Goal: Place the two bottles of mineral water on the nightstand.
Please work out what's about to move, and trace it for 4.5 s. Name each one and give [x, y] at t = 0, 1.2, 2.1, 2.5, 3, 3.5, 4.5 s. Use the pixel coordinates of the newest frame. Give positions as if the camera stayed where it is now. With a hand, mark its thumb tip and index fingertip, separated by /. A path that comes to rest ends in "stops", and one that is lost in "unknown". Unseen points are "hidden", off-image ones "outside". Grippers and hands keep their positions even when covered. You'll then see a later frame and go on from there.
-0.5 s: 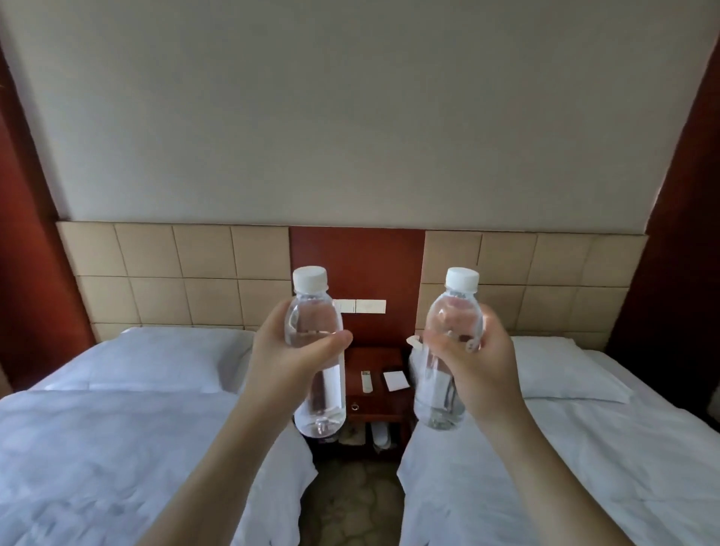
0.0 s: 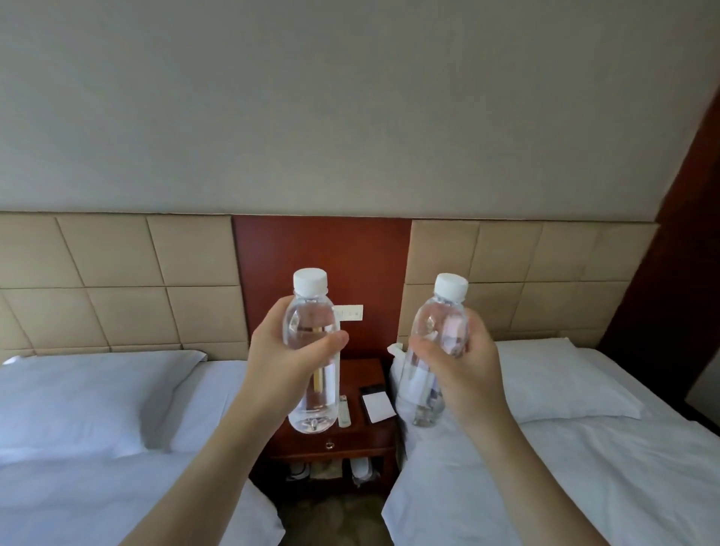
clear water bottle with white cap: [312, 351] [331, 313] [336, 364] [338, 362] [337, 358] [338, 354] [337, 352]
clear water bottle with white cap: [434, 351] [355, 318] [356, 369] [354, 363] [352, 356] [354, 355] [351, 349]
left hand: [345, 337]/[330, 310] [340, 314]/[334, 305] [344, 370]/[331, 361] [343, 369]/[336, 360] [338, 370]/[337, 358] [341, 365]/[336, 355] [340, 362]/[330, 349]
right hand: [414, 342]/[431, 313] [347, 321]/[355, 310] [348, 377]/[355, 368] [344, 370]/[354, 363] [342, 364]/[349, 359] [345, 366]/[351, 360] [345, 360]/[357, 345]

